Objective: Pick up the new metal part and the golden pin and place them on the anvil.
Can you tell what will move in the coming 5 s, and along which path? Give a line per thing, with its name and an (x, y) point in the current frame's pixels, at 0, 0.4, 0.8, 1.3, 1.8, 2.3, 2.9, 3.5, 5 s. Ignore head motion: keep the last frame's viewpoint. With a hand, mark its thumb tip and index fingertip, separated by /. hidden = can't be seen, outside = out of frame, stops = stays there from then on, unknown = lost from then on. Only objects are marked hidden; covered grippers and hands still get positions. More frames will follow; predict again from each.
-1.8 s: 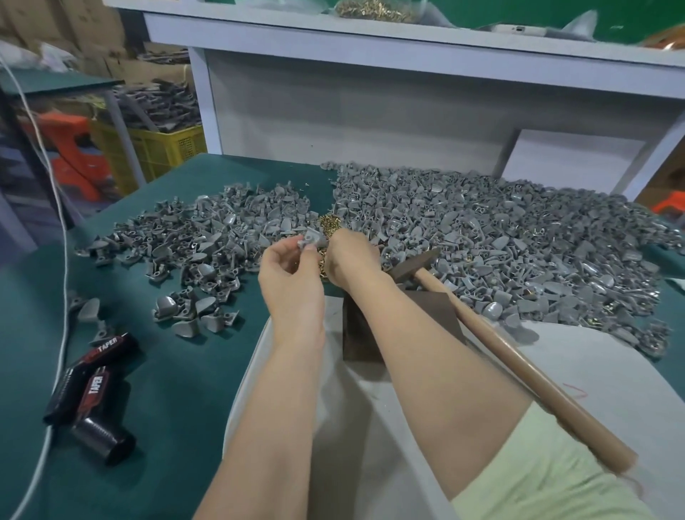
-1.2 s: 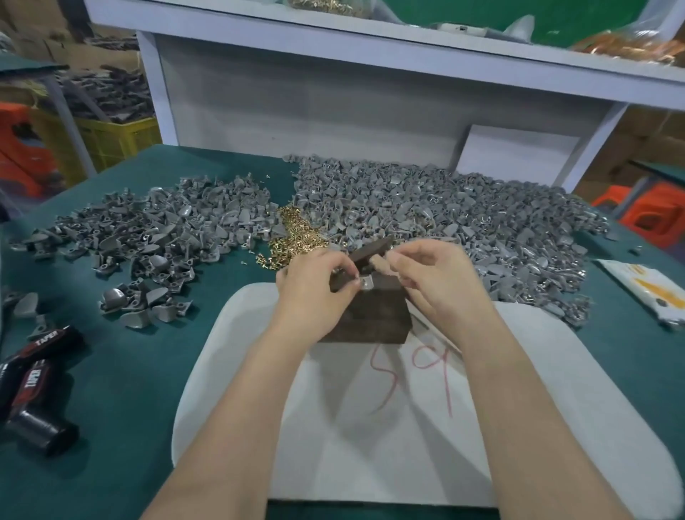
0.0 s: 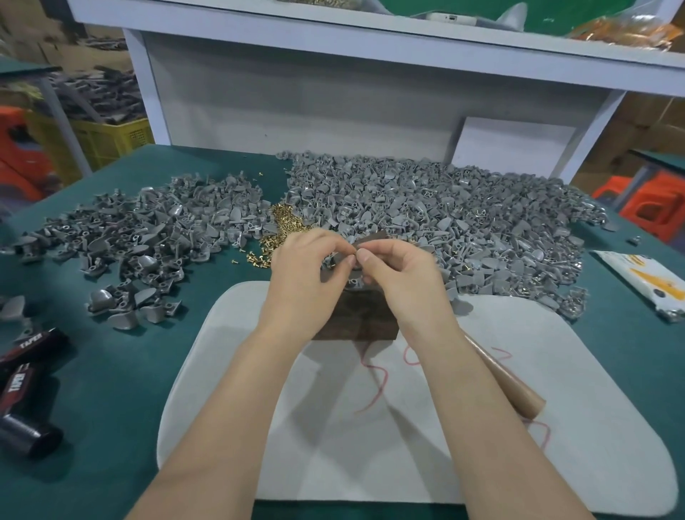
golden pin: (356, 250) (351, 273) (352, 273) (352, 273) (351, 273) hidden hidden hidden (346, 272)
left hand: (351, 256)/(357, 255) (348, 278)/(351, 275) (345, 279)/(353, 278) (346, 279)/(351, 279) (345, 278)/(350, 278) (344, 279)/(350, 278) (343, 276)/(344, 277) (335, 275)/(340, 272) (344, 275)/(344, 278)
right hand: (357, 254)/(354, 248) (356, 276)/(351, 278) (359, 268)/(352, 270) (355, 273)/(351, 276) (356, 272)/(351, 274) (357, 273)/(355, 273) (353, 267)/(351, 271) (358, 260)/(346, 259) (351, 274)/(349, 278)

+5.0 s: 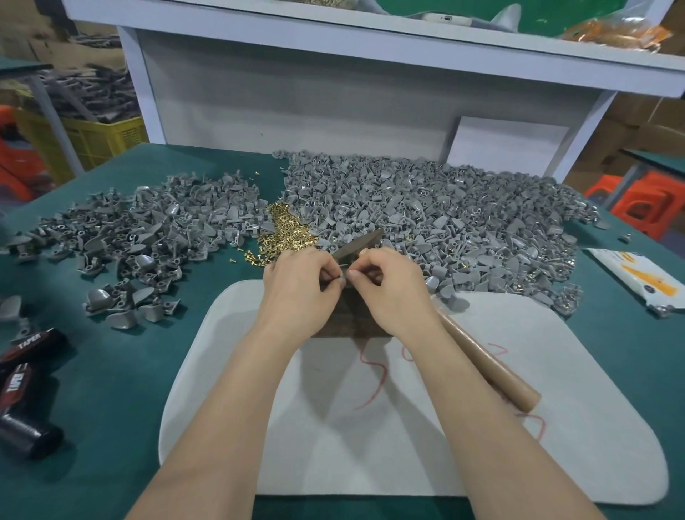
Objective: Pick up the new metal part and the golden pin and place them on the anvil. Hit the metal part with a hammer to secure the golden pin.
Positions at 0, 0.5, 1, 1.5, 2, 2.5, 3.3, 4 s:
wooden-handled hammer: (449, 327) (449, 327) (449, 327) (449, 327) (449, 327) (433, 304) (469, 288) (475, 283)
left hand: (343, 273)/(342, 276) (345, 274)/(343, 277) (340, 273)/(342, 276) (338, 273)/(342, 273) (341, 274)/(341, 277) (334, 272)/(335, 277) (327, 272)/(329, 278) (326, 272)/(328, 278)
right hand: (349, 272)/(348, 276) (352, 273)/(351, 276) (350, 269)/(350, 272) (350, 267)/(348, 272) (350, 270)/(345, 274) (402, 288)/(411, 297) (423, 268)/(404, 221) (433, 266)/(417, 217)

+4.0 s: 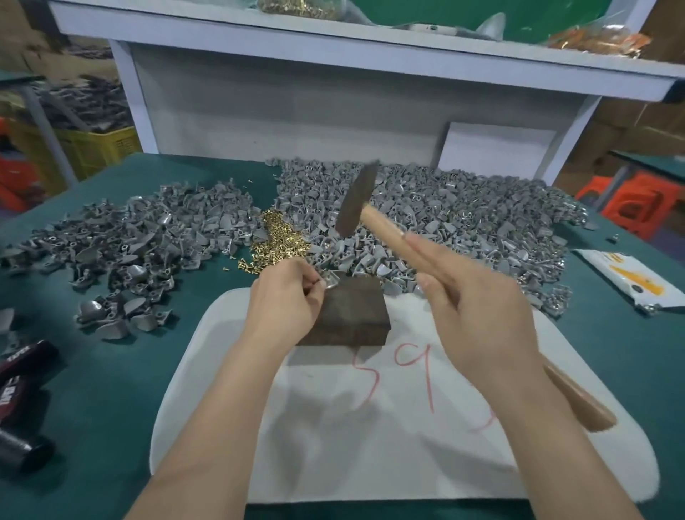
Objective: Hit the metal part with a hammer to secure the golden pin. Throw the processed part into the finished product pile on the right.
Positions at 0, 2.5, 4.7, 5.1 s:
wooden-handled hammer: (458, 287) (435, 314) stops
handful of gray metal parts: (171, 247) (150, 240) (171, 299) (189, 288)
left hand: (318, 278)/(319, 284) (126, 223)/(115, 216) (20, 174)/(24, 169) (92, 197)/(101, 192)
right hand: (421, 271)/(404, 223) (142, 231)/(146, 223) (112, 273)/(126, 279) (193, 289)/(188, 276)

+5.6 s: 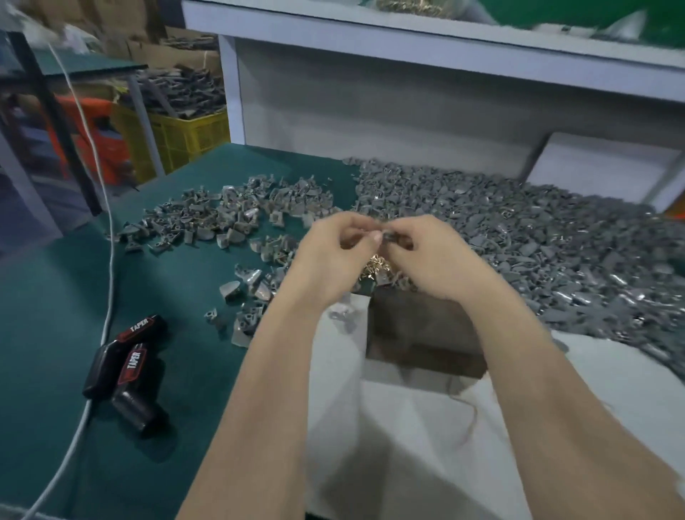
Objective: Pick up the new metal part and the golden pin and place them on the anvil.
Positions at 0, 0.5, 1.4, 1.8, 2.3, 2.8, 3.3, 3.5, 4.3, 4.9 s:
gray metal part: (386, 236) (462, 285) (423, 248) (330, 231) (359, 230) (457, 310) (461, 309) (458, 303) (449, 310) (458, 311)
golden pin: hidden hidden hidden hidden (367, 242) (482, 300) (466, 284) (466, 290) (452, 305) (466, 299)
left hand: (377, 229)/(382, 224) (453, 276)/(458, 278) (418, 251)/(424, 241) (322, 233)/(323, 236) (354, 231)/(359, 233) (458, 306)/(457, 305) (462, 288)/(466, 291) (458, 295)/(458, 290) (450, 308)/(453, 310) (451, 311)/(453, 314)
right hand: (374, 242)/(373, 259) (463, 287)/(468, 283) (463, 268)/(461, 259) (370, 267)/(371, 266) (374, 245)/(372, 245) (482, 302)/(477, 292) (464, 288)/(470, 285) (469, 292)/(469, 293) (462, 296)/(455, 299) (473, 300)/(457, 288)

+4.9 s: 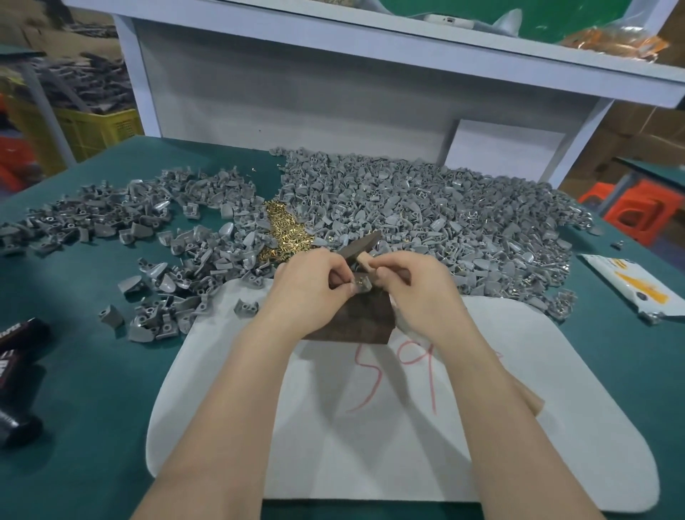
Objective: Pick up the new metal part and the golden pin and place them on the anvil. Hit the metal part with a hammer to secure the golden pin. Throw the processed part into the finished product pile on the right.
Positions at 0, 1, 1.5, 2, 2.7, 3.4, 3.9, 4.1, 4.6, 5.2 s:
wooden-handled hammer: (366, 262) (366, 262) (432, 310) (462, 288) (484, 304) (450, 301) (433, 316) (426, 322) stops
gray metal part: (361, 282) (356, 285) (345, 277) (340, 276) (341, 275) (342, 276) (345, 263) (398, 191) hidden hidden
golden pin: (371, 271) (357, 277) (345, 275) (340, 274) (341, 273) (342, 274) hidden hidden hidden hidden
left hand: (356, 283)/(355, 285) (355, 283)/(356, 287) (339, 276)/(335, 280) (332, 275)/(330, 279) (329, 277)/(329, 280) (335, 273)/(331, 278) (344, 259)/(349, 259) (273, 219)/(280, 208) (217, 234)/(216, 219) (224, 229)/(221, 213)
right hand: (377, 271)/(363, 262) (362, 273)/(361, 280) (401, 288)/(412, 297) (419, 269)/(410, 222) (435, 277)/(415, 234) (415, 265)/(408, 241) (345, 265)/(340, 255) (383, 204)/(391, 176) (269, 265)/(262, 255) (266, 228)/(263, 238)

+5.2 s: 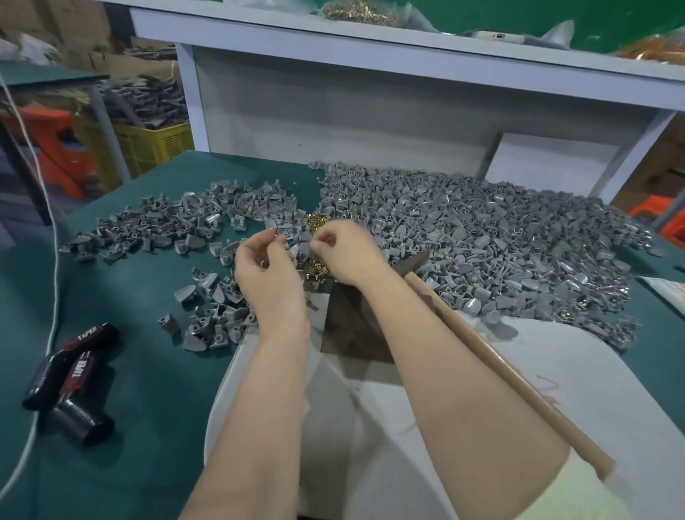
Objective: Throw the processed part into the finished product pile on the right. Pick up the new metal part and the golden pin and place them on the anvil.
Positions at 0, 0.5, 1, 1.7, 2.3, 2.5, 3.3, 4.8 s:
gray metal part: (311, 248) (338, 239) (296, 237) (305, 238) (299, 237) (298, 237) (351, 241) (388, 295)
golden pin: hidden hidden hidden hidden hidden hidden (378, 219) (390, 289)
left hand: (276, 243)/(275, 229) (334, 229)/(333, 240) (291, 238)/(294, 232) (301, 239)/(299, 230) (295, 238)/(295, 233) (292, 238)/(293, 233) (353, 241)/(355, 239) (387, 290)/(387, 291)
right hand: (313, 242)/(309, 252) (347, 247)/(341, 244) (329, 269)/(332, 264) (315, 253)/(317, 262) (312, 262)/(314, 265) (315, 262)/(316, 265) (384, 220)/(373, 214) (391, 289)/(390, 291)

